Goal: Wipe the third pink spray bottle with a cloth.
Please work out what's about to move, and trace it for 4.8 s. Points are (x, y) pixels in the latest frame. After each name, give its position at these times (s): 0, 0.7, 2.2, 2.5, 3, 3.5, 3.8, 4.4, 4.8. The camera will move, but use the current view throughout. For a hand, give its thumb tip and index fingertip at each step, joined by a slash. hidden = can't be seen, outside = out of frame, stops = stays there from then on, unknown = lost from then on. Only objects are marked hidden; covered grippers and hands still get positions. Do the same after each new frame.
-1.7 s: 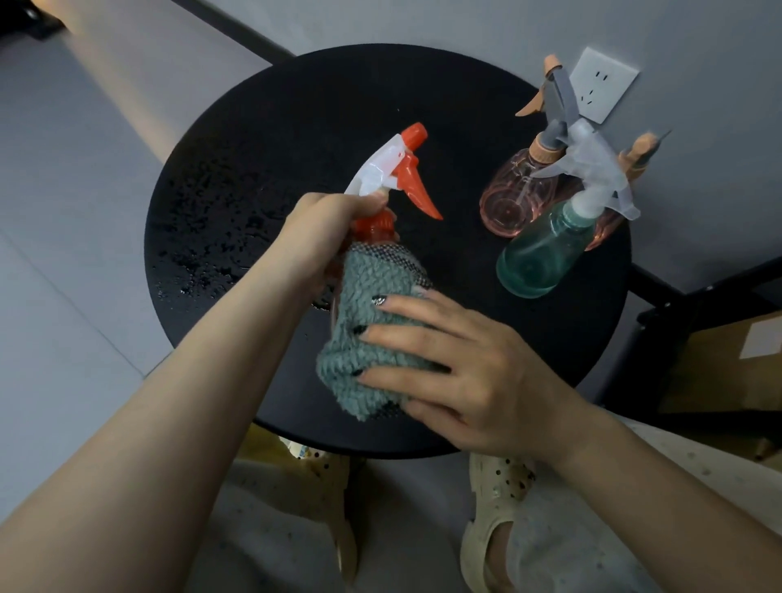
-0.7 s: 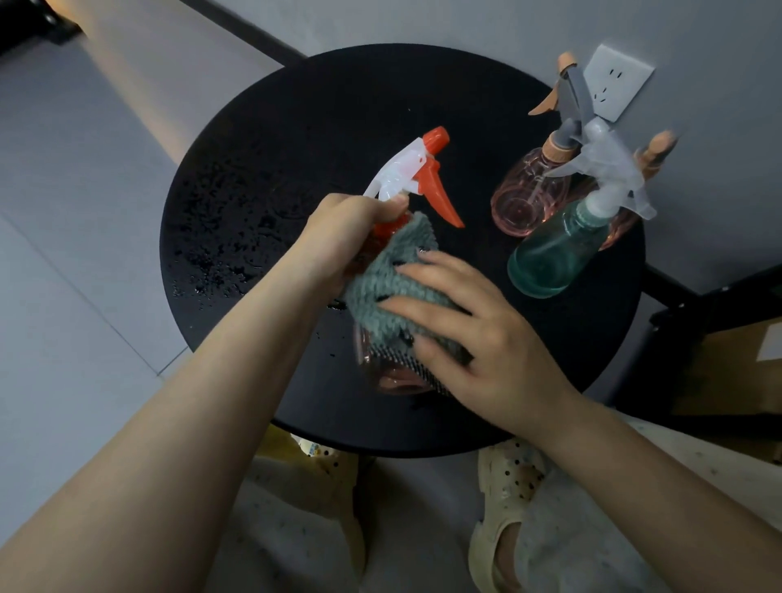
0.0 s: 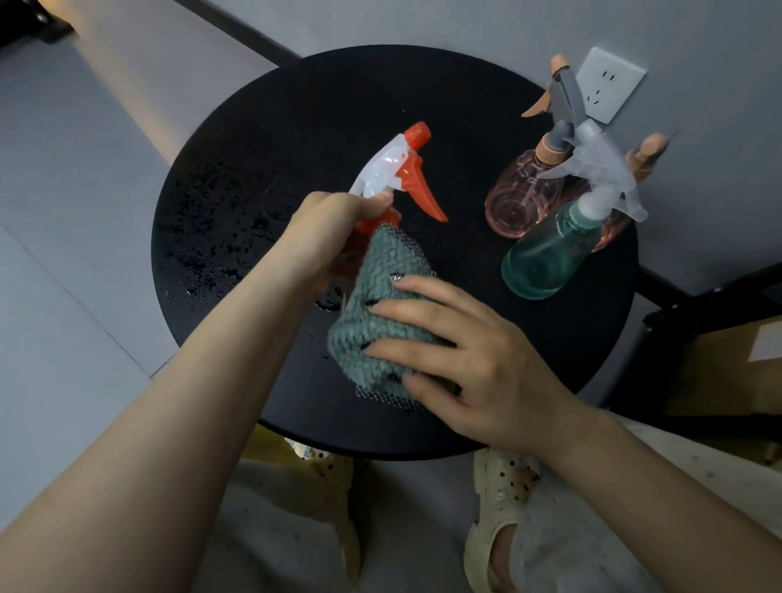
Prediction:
pink spray bottle with red and white sprayer: (376, 245) (379, 250) (379, 247) (392, 264) (401, 258) (405, 273) (372, 245) (393, 273) (385, 251)
teal knitted cloth: (382, 318) (378, 335) (378, 331) (410, 315) (449, 377) (452, 285) (387, 311) (413, 306) (383, 337)
left hand: (393, 194)/(398, 222) (398, 201)/(403, 226) (396, 199)/(400, 224) (418, 213)/(416, 239) (391, 167)/(406, 187) (418, 192)/(423, 211) (393, 191)/(398, 214) (422, 210)/(422, 232) (404, 200)/(409, 219)
right hand: (399, 356)/(370, 337) (394, 379)/(368, 364) (394, 367)/(367, 358) (418, 314)/(395, 275) (451, 287)/(412, 303) (455, 265)/(442, 234) (408, 349)/(377, 324) (427, 302)/(403, 265) (396, 381)/(371, 368)

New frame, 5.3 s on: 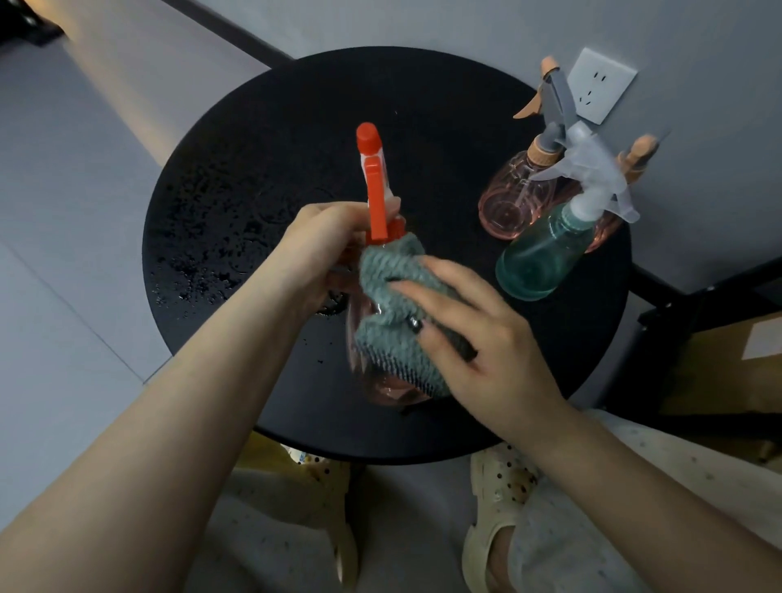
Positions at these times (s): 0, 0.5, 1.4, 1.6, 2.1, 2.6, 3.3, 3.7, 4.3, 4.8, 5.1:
pink spray bottle with red and white sprayer: (381, 271) (380, 257) (375, 284) (380, 265) (404, 275) (386, 260) (241, 269) (170, 290) (230, 295) (505, 379) outside
teal knitted cloth: (401, 318) (392, 316) (410, 312) (440, 355) (476, 292) (448, 349) (318, 299) (288, 353) (298, 388) stops
left hand: (405, 204)/(406, 231) (411, 206)/(407, 235) (405, 199)/(406, 228) (390, 172)/(399, 194) (434, 192)/(427, 196) (399, 169)/(403, 177) (257, 197)/(237, 181) (178, 217)/(158, 199) (249, 210)/(242, 209) (641, 363)/(662, 242) outside
right hand: (418, 313)/(395, 274) (406, 327)/(378, 293) (414, 304)/(401, 256) (437, 293)/(399, 288) (446, 272)/(425, 265) (430, 294)/(398, 293) (330, 309)/(315, 267) (280, 390)/(252, 359) (215, 363)/(259, 276) (407, 456)/(527, 294) outside

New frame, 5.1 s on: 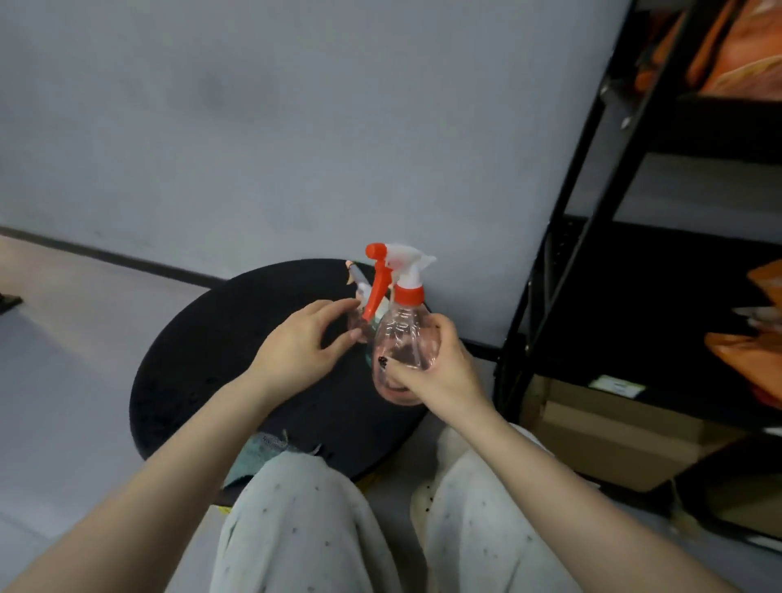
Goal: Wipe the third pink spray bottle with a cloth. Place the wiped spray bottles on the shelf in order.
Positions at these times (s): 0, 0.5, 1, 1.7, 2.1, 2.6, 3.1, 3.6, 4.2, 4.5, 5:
pink spray bottle with red and white sprayer: (406, 333) (555, 335) (663, 323) (596, 294) (585, 294) (599, 292) stops
green spray bottle with white sprayer: (370, 320) (370, 320) (370, 320) (370, 320) (370, 320) (370, 320) (370, 320) (370, 320) (380, 336) (388, 335) (457, 325)
left hand: (359, 329)/(361, 298) (513, 334)/(517, 298) (636, 349)/(633, 317) (583, 311)/(580, 292) (579, 314)/(573, 300) (598, 324)/(594, 296) (487, 348)/(488, 328) (378, 338)/(376, 319) (363, 339)/(360, 322) (369, 342)/(367, 324) (432, 329)/(431, 300)
right hand: (381, 365)/(417, 314) (543, 361)/(591, 316) (669, 336)/(719, 306) (592, 298)/(627, 278) (578, 301)/(614, 281) (606, 312)/(636, 287) (507, 349)/(515, 331) (404, 340)/(412, 321) (369, 336)/(385, 314) (378, 335)/(392, 317) (446, 321)/(459, 306)

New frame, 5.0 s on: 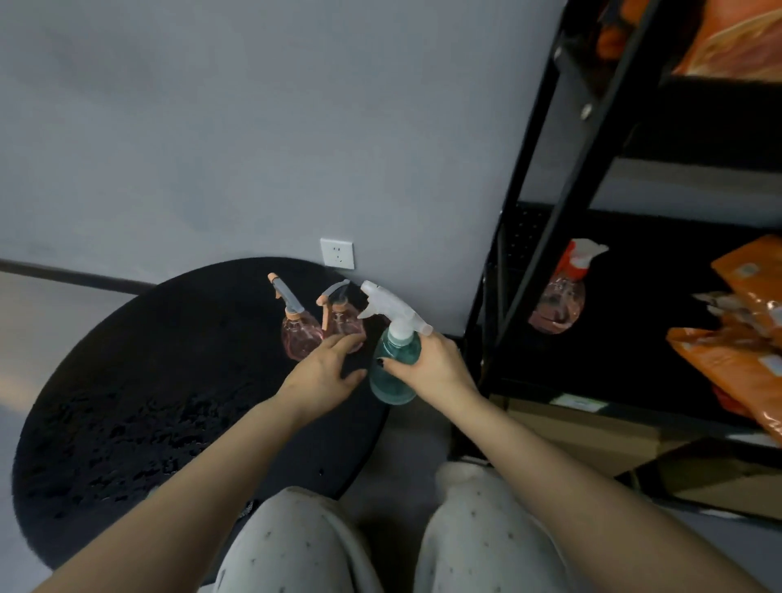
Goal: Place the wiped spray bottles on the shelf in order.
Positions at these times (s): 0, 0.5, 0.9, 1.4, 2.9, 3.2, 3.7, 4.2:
green spray bottle with white sprayer: (396, 358) (572, 384) (655, 359) (640, 309) (626, 304) stops
left hand: (366, 367)/(365, 328) (532, 404)/(534, 355) (629, 382)/(625, 337) (625, 338)/(618, 302) (457, 388)/(455, 339) (353, 376)/(350, 335) (307, 358)/(303, 329) (316, 341)/(309, 315)
right hand: (381, 358)/(397, 333) (570, 390)/(579, 366) (654, 357)/(665, 343) (637, 302)/(650, 294) (485, 394)/(496, 345) (376, 382)/(389, 339) (335, 331)/(350, 306) (337, 310)/(341, 304)

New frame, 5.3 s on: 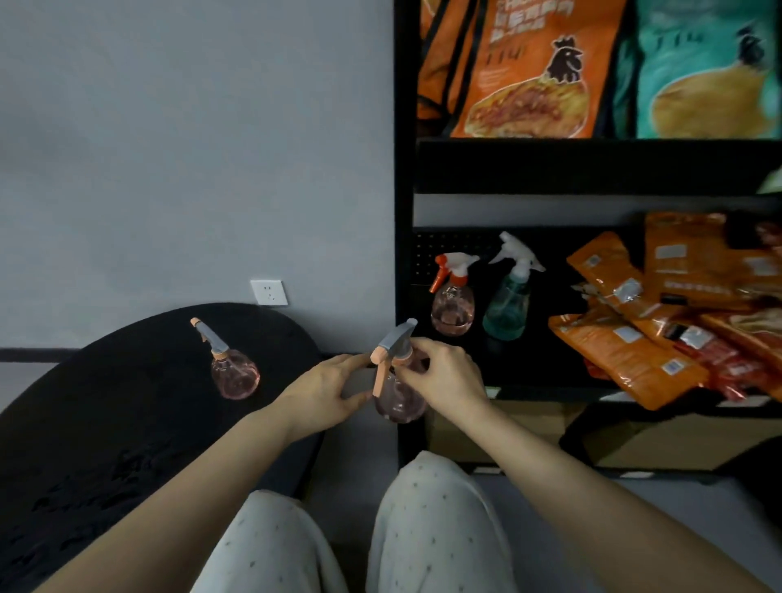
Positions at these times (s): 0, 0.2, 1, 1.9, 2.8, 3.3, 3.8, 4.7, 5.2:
pink spray bottle with gray and peach sprayer: (401, 381) (445, 371) (463, 339) (459, 333) stops
pink spray bottle with gray and peach sprayer: (231, 369) (231, 369) (231, 369) (231, 369) (229, 369) (233, 373) (262, 376) (471, 393) (530, 345)
left hand: (374, 390)/(379, 352) (423, 383)/(427, 345) (451, 348)/(454, 315) (321, 385)/(323, 346) (190, 389)/(184, 363) (205, 379)/(202, 358) (231, 381)/(229, 351) (454, 403)/(459, 359) (519, 357)/(520, 316)
right hand: (394, 363)/(398, 343) (442, 350)/(444, 337) (463, 319)/(469, 309) (375, 385)/(381, 357) (219, 367)/(233, 343) (212, 348)/(222, 349) (238, 351)/(248, 351) (470, 371)/(476, 376) (536, 322)/(538, 318)

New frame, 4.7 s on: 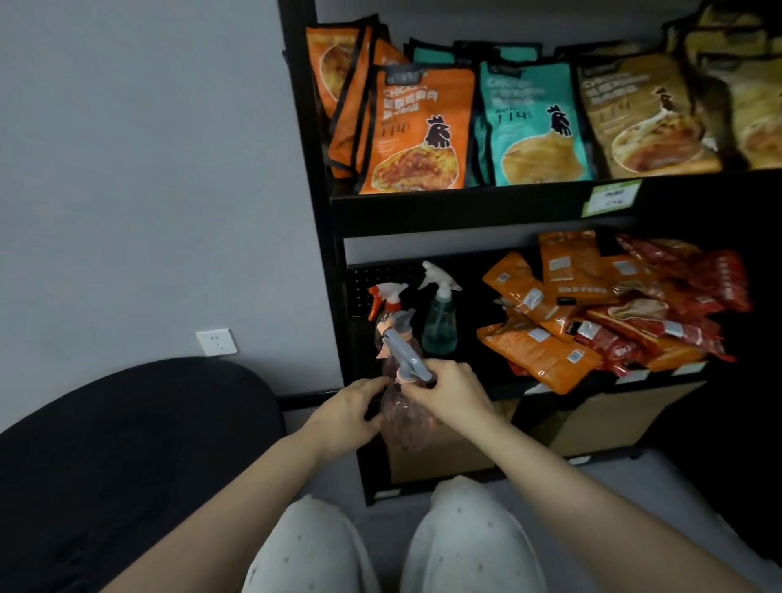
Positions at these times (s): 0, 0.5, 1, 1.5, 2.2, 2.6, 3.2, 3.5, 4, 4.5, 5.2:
pink spray bottle with gray and peach sprayer: (393, 335) (393, 335) (393, 335) (393, 335) (402, 355) (400, 356) (399, 361) stops
pink spray bottle with gray and peach sprayer: (408, 401) (457, 352) (454, 348) (454, 350) (453, 347) (453, 347) (453, 347) (453, 347) (453, 347) (457, 344) (452, 351)
left hand: (391, 410)/(393, 372) (446, 364)/(444, 330) (447, 359)/(442, 328) (438, 364)/(438, 333) (391, 383)/(392, 355) (402, 373)/(394, 344) (402, 384)/(393, 353) (406, 381)/(390, 356) (444, 386)/(435, 366) (448, 341)/(439, 332) (446, 368)/(427, 348)
right hand: (400, 379)/(407, 384) (455, 332)/(457, 329) (452, 328)/(453, 327) (457, 339)/(468, 318) (411, 369)/(420, 343) (417, 367)/(413, 338) (420, 380)/(408, 344) (417, 376)/(412, 338) (465, 385)/(465, 365) (463, 372)/(469, 342) (470, 373)/(473, 343)

